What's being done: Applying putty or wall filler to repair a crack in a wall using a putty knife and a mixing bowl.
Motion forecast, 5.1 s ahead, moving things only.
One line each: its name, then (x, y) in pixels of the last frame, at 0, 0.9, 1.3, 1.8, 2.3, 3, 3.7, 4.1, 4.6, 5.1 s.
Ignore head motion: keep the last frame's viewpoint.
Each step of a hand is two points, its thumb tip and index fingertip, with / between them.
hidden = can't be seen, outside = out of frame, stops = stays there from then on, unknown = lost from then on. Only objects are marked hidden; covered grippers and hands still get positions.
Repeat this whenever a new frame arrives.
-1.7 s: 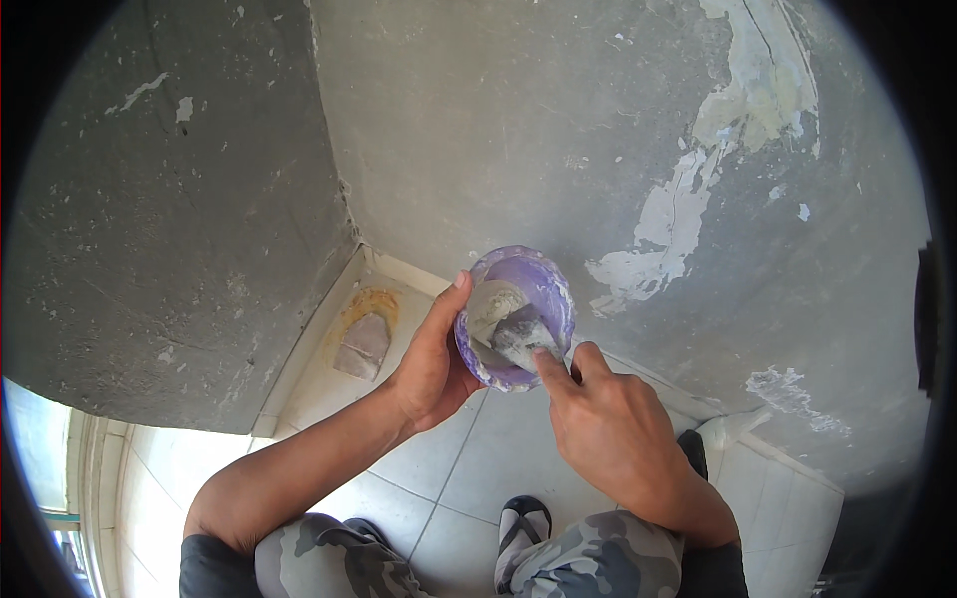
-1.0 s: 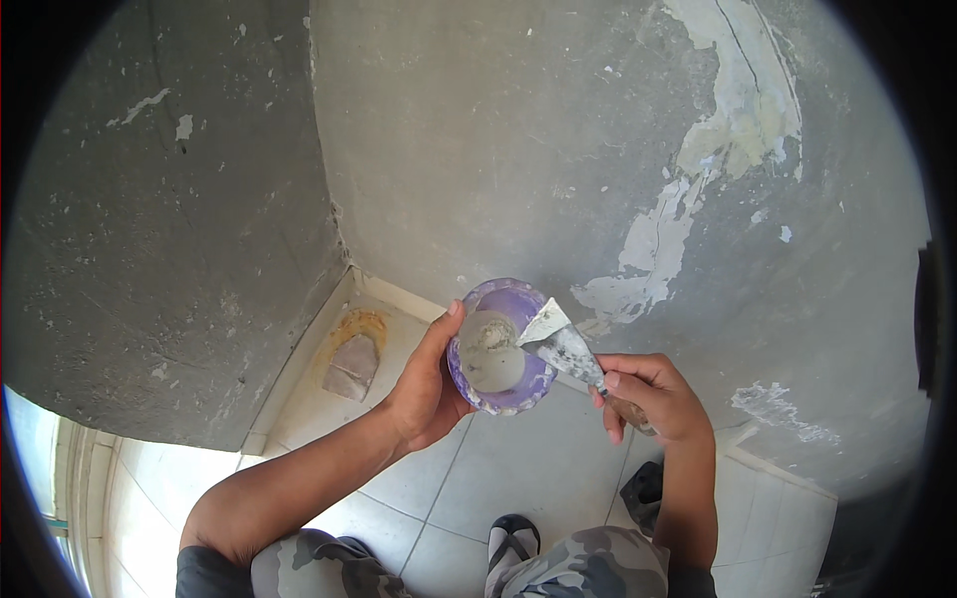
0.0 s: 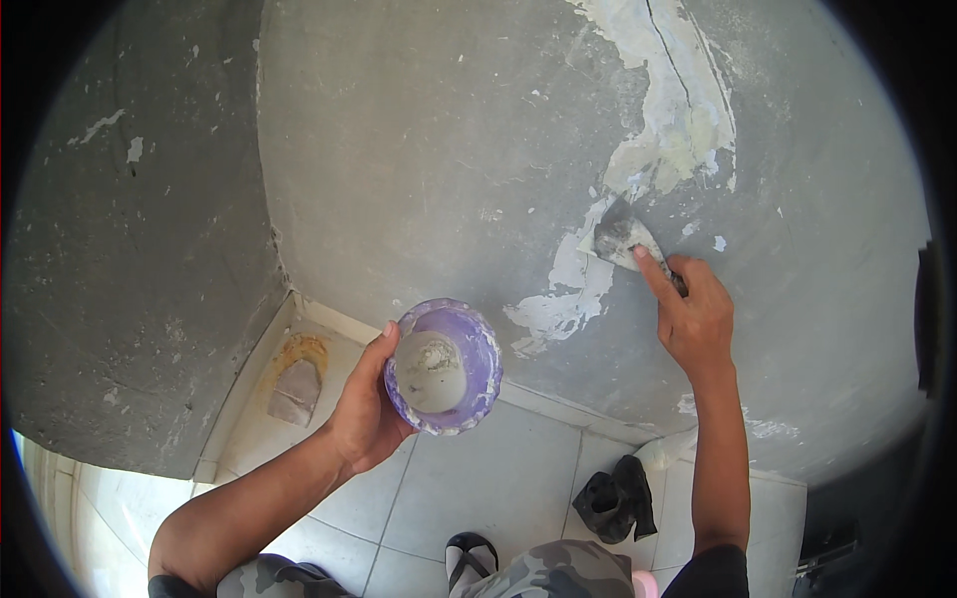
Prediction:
purple bowl of putty: (443, 366) (437, 359) (423, 354) hidden hidden (404, 345) (421, 351) stops
metal putty knife: (632, 248) (626, 236) (651, 268) (635, 266) (624, 292) (621, 220) (606, 253) (623, 315) (637, 303) (615, 292)
left hand: (390, 318)/(447, 334) (367, 306)/(435, 322) (354, 303)/(426, 319) unknown
right hand: (671, 286)/(641, 249) (667, 291)/(625, 238) (670, 331)/(650, 273) (645, 331)/(635, 271) (629, 345)/(622, 288) (631, 308)/(624, 239) (624, 325)/(610, 261) (634, 364)/(621, 316) (665, 342)/(634, 301) (630, 349)/(609, 296)

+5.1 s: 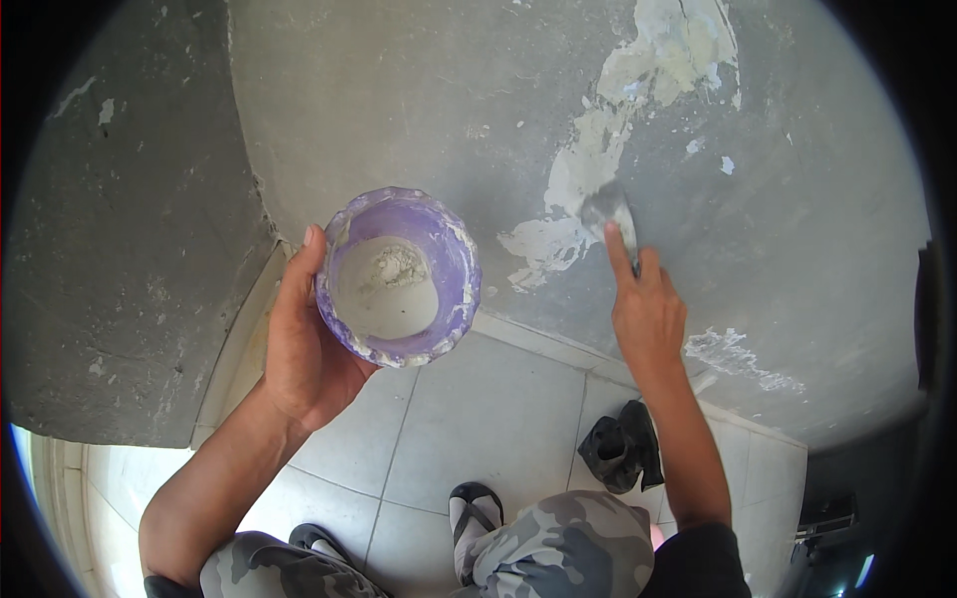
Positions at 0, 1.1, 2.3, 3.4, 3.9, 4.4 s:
purple bowl of putty: (398, 277) hidden (397, 318) (404, 325) (411, 333) (402, 330)
metal putty knife: (613, 221) (520, 333) (473, 323) (423, 346) (423, 361) (466, 346)
right hand: (631, 283)/(607, 224) (514, 363)/(527, 322) (518, 365)/(486, 336) (463, 374)/(451, 354) (463, 377)/(449, 361) (498, 361)/(488, 378)

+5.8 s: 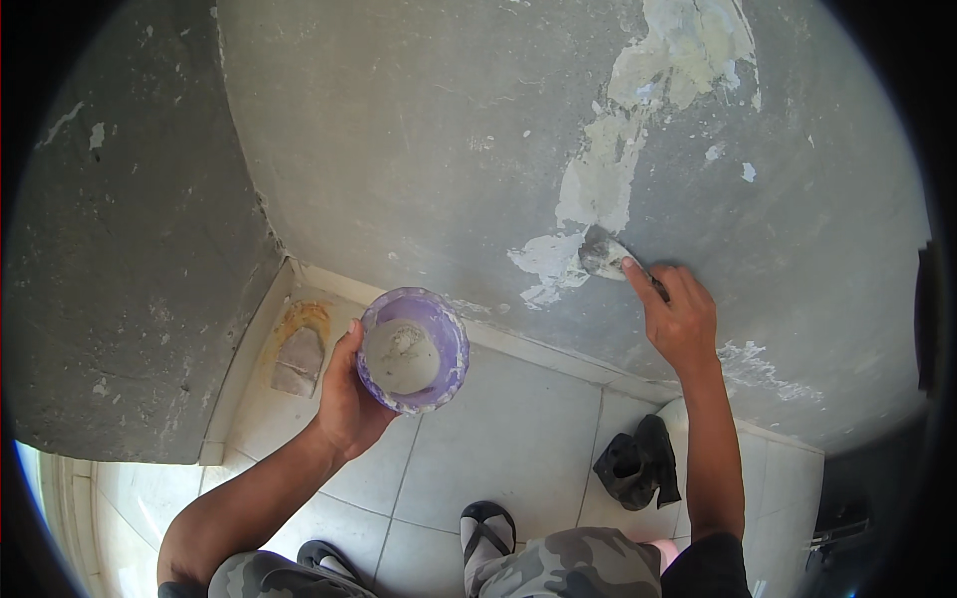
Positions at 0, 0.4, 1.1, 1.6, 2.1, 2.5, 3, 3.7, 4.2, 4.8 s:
purple bowl of putty: (411, 350) (405, 350) (407, 348) (402, 349) (408, 349) (397, 349) (390, 345) stops
metal putty knife: (615, 260) (633, 279) (635, 271) (632, 267) (619, 263) (584, 270) (590, 263) (547, 311) (570, 283) (577, 286)
left hand: (351, 316)/(411, 318) (342, 317)/(403, 319) (341, 315)/(402, 318) (335, 315)/(400, 316) (339, 314)/(404, 317) (324, 311)/(393, 316) (313, 311)/(385, 312) (316, 310)/(387, 315) unknown
right hand: (654, 290)/(628, 262) (667, 313)/(642, 280) (669, 319)/(645, 278) (669, 303)/(642, 270) (632, 315)/(617, 275) (593, 315)/(592, 279) (577, 314)/(589, 274) (546, 347)/(558, 311) (608, 320)/(581, 281) (607, 337)/(584, 295)

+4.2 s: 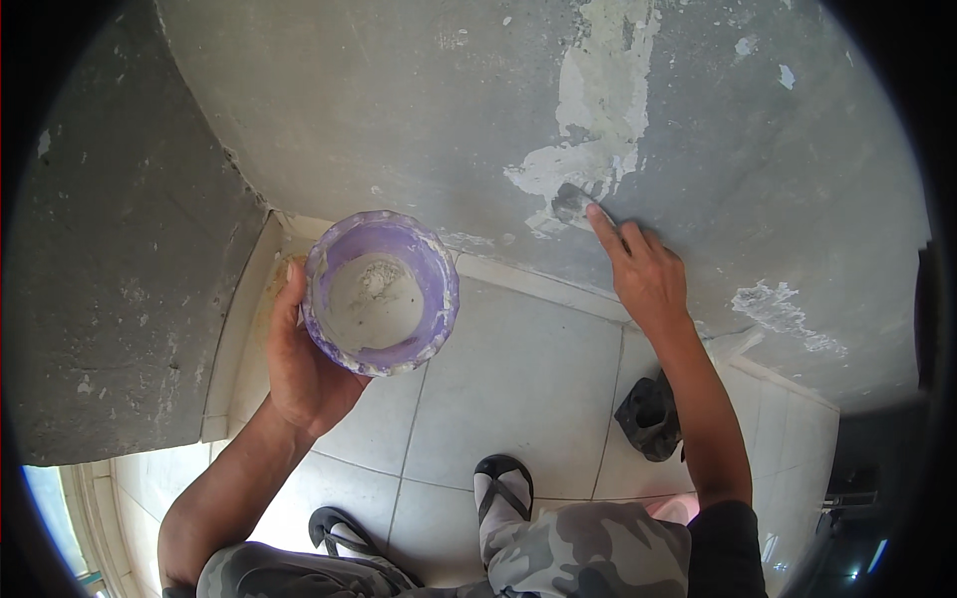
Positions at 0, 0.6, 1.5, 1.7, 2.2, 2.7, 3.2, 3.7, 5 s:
purple bowl of putty: (373, 293) (370, 295) (367, 298) (366, 299) (364, 300) (401, 315) (410, 327) stops
metal putty knife: (582, 208) (590, 211) (582, 247) (569, 216) (555, 244) (466, 347) (423, 349) (427, 366) (581, 224)
right hand: (627, 250)/(595, 204) (627, 269)/(599, 221) (608, 285)/(590, 245) (603, 270)/(583, 227) (584, 297)/(575, 253) (531, 374)/(488, 332) (469, 374)/(450, 356) (459, 385)/(469, 417) (629, 254)/(599, 224)

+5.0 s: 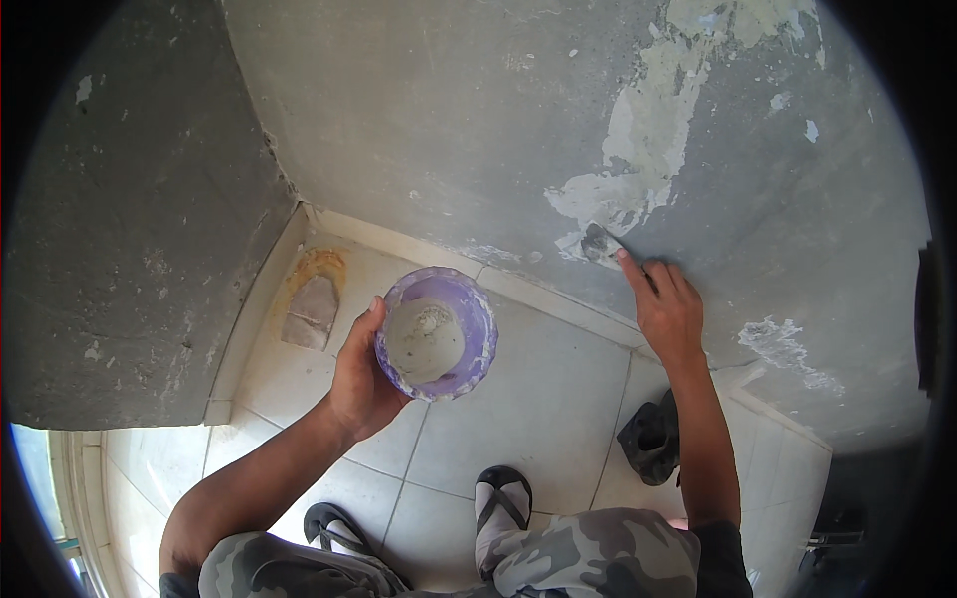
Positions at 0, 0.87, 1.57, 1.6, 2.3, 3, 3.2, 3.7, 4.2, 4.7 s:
purple bowl of putty: (435, 333) (433, 332) (433, 330) (430, 330) (428, 329) (408, 324) (402, 317) (397, 322) stops
metal putty knife: (609, 251) (634, 264) (617, 265) (608, 257) (630, 260) (608, 296) (597, 284) (571, 280) (576, 280) (570, 285)
left hand: (373, 292)/(436, 299) (366, 291)/(428, 299) (364, 288)/(427, 296) (364, 288)/(426, 295) (355, 287)/(424, 293) (332, 284)/(401, 287) (326, 279)/(395, 280) (323, 284)/(390, 286) (309, 282)/(381, 282) (312, 283)/(385, 284)
right hand: (650, 284)/(625, 253) (659, 315)/(646, 271) (638, 316)/(631, 273) (632, 311)/(623, 267) (646, 311)/(640, 267) (603, 330)/(624, 301) (583, 309)/(617, 286) (559, 301)/(592, 282) (564, 304)/(596, 283) (560, 310)/(591, 286)

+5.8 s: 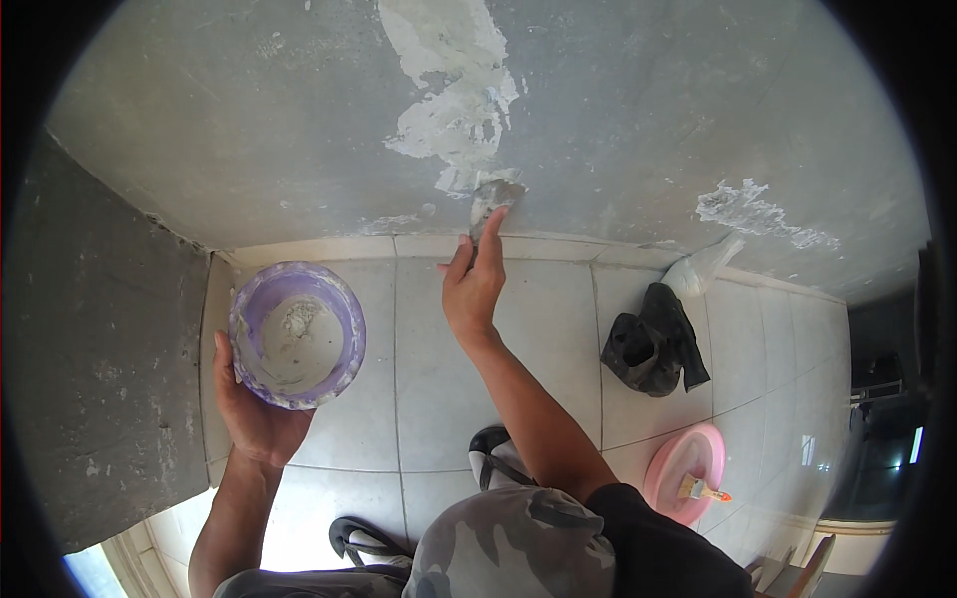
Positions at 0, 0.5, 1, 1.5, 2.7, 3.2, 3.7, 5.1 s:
purple bowl of putty: (296, 335) (297, 331) (298, 327) (287, 328) (209, 285) (197, 253) (284, 287) (345, 314)
metal putty knife: (489, 209) (512, 214) (465, 224) (452, 227) (779, 37) (719, 51) (760, 54) (763, 8)
left hand: (212, 334)/(280, 302) (210, 330)/(281, 299) (212, 331)/(282, 300) (206, 330)/(271, 297) (139, 294)/(201, 256) (123, 244)/(194, 221) (201, 282)/(273, 252) (267, 298)/(336, 276)
right hand: (464, 244)/(499, 207) (477, 249)/(510, 218) (438, 261)/(470, 226) (444, 265)/(478, 229) (748, 66)/(781, 46) (699, 102)/(741, 56) (748, 91)/(765, 62) (748, 36)/(758, 16)

